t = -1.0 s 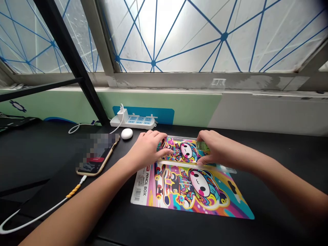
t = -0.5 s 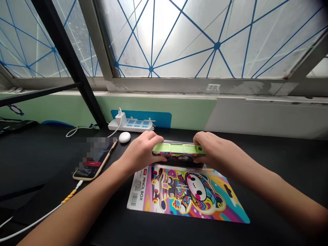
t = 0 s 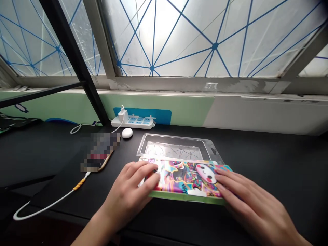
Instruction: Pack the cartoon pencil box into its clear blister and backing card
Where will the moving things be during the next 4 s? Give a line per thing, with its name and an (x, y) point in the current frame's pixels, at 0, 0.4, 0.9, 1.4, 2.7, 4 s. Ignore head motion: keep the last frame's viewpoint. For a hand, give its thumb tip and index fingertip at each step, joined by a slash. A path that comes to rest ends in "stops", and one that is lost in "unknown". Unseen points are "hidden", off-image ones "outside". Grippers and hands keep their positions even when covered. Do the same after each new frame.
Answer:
green cartoon pencil box: (184, 182) (180, 189) (188, 193) (190, 192) (182, 186) (184, 184)
left hand: (154, 180)/(162, 174) (154, 201)/(152, 166) (151, 199)/(145, 157) (154, 204)/(150, 165) (154, 194)/(148, 157) (147, 182)/(147, 162)
right hand: (230, 197)/(213, 188) (209, 220)/(208, 191) (225, 177)/(221, 181) (251, 210)/(224, 178) (199, 187)/(197, 173) (226, 237)/(219, 178)

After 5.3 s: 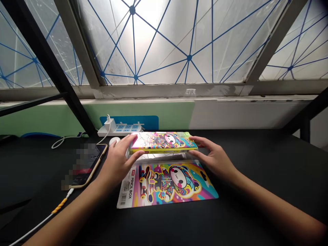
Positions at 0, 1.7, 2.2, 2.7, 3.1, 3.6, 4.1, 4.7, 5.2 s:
green cartoon pencil box: (163, 141) (158, 152) (158, 152) (158, 160) (156, 159) (156, 161) (159, 162) (170, 162) (154, 165)
colorful printed backing card: (167, 182) (173, 173) (172, 180) (209, 164) (211, 163) (214, 162) (215, 162) (213, 165) (192, 167)
clear plastic blister: (161, 154) (161, 154) (161, 154) (159, 161) (158, 161) (158, 162) (161, 164) (171, 164) (155, 167)
left hand: (140, 151)/(137, 137) (153, 155)/(152, 146) (153, 154)/(152, 146) (152, 156)/(152, 151) (151, 156)/(154, 148) (152, 156)/(155, 148) (154, 157)/(156, 149) (141, 142)/(144, 136) (142, 145)/(148, 140)
right hand: (191, 153)/(190, 141) (181, 194)/(177, 173) (186, 182)/(194, 181) (204, 150)/(210, 158) (203, 148)/(207, 153) (203, 153)/(210, 157) (203, 151)/(211, 156) (204, 154)/(208, 159) (192, 154)/(192, 149)

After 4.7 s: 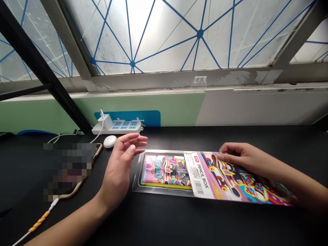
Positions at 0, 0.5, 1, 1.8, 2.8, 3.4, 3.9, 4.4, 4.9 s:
green cartoon pencil box: (174, 172) (152, 174) hidden hidden (175, 167) (181, 167) (179, 161) hidden hidden
colorful printed backing card: (235, 177) (213, 177) (188, 175) (190, 180) (179, 178) (183, 171) (179, 156) (173, 163) (176, 163)
clear plastic blister: (175, 175) (154, 177) hidden hidden (178, 170) (183, 169) (179, 160) hidden hidden
left hand: (134, 144)/(140, 136) (137, 148)/(145, 140) (134, 146)/(139, 141) (143, 148)/(142, 143) (153, 180)/(160, 151) (157, 173)/(157, 140) (150, 160)/(149, 147) (159, 179)/(161, 168) (159, 181)/(156, 149)
right hand: (216, 157)/(221, 162) (202, 156)/(200, 149) (157, 158)/(158, 147) (200, 170)/(210, 163) (199, 183)/(199, 183) (202, 165)/(200, 150) (208, 164)/(207, 145) (199, 176)/(187, 165) (197, 187)/(182, 160)

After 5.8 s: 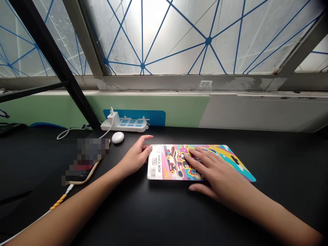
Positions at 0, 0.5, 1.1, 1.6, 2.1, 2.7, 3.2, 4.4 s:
green cartoon pencil box: hidden (158, 161) (157, 157) (164, 157) (156, 152) (168, 150) (171, 149) (173, 153)
colorful printed backing card: (197, 163) (214, 164) (223, 166) (227, 162) (238, 159) (205, 200) (175, 182) (176, 184)
clear plastic blister: hidden (154, 164) (158, 160) (166, 159) (160, 155) (172, 152) stops
left hand: (153, 146)/(153, 139) (152, 144)/(148, 135) (150, 143)/(146, 135) (147, 143)/(145, 132) (134, 140)/(136, 135) (139, 139)/(142, 136) (160, 164)/(165, 148) (158, 157)/(160, 144)
right hand: (190, 183)/(184, 157) (200, 191)/(188, 159) (185, 188)/(176, 160) (199, 171)/(186, 160) (220, 163)/(194, 154) (180, 222)/(163, 199) (153, 214)/(143, 186) (184, 155)/(185, 144)

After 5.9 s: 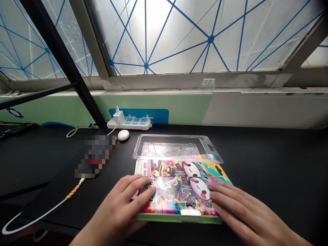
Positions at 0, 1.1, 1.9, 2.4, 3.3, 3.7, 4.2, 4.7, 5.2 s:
green cartoon pencil box: (180, 199) (189, 197) (185, 189) (182, 187) (179, 185) (176, 180) (184, 182) (181, 180) (172, 141)
left hand: (149, 212)/(156, 188) (145, 211)/(139, 163) (147, 193)/(148, 179) (147, 198)/(142, 160) (148, 198)/(139, 159) (144, 192)/(148, 165) (145, 191)/(143, 162) (146, 197)/(137, 157) (146, 151)/(139, 132)
right hand: (226, 215)/(206, 212) (229, 177)/(228, 164) (220, 183)/(214, 166) (218, 183)/(211, 172) (178, 173)/(177, 167) (192, 193)/(189, 191) (228, 223)/(223, 171) (226, 196)/(218, 170) (208, 156)/(206, 141)

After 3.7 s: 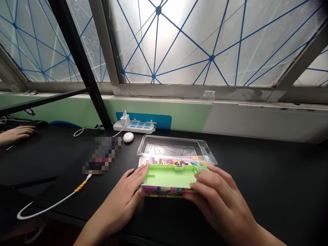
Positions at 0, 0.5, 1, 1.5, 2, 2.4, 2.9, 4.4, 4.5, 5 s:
green cartoon pencil box: (177, 180) (184, 185) (181, 182) (174, 146) (174, 148) (172, 147) (163, 143) (164, 155) stops
colorful printed backing card: (175, 163) (175, 163) (175, 163) (175, 163) (175, 163) (178, 174) (178, 188) (249, 176) (251, 176) (247, 174)
clear plastic blister: (176, 149) (176, 149) (176, 149) (176, 149) (176, 149) (176, 149) (168, 143) (171, 153) stops
left hand: (148, 189)/(152, 165) (148, 189)/(147, 162) (149, 194)/(142, 157) (151, 153)/(144, 135) (158, 154)/(157, 141) (175, 150)/(169, 138) (165, 146)/(162, 136) (167, 153)/(167, 148) stops
right hand: (191, 191)/(189, 188) (225, 226)/(221, 176) (223, 199)/(216, 174) (208, 160)/(206, 147) (199, 165)/(194, 155) (187, 201)/(177, 168) (181, 175)/(184, 169) (215, 152)/(225, 163) (216, 152)/(225, 163) (217, 148)/(225, 160)

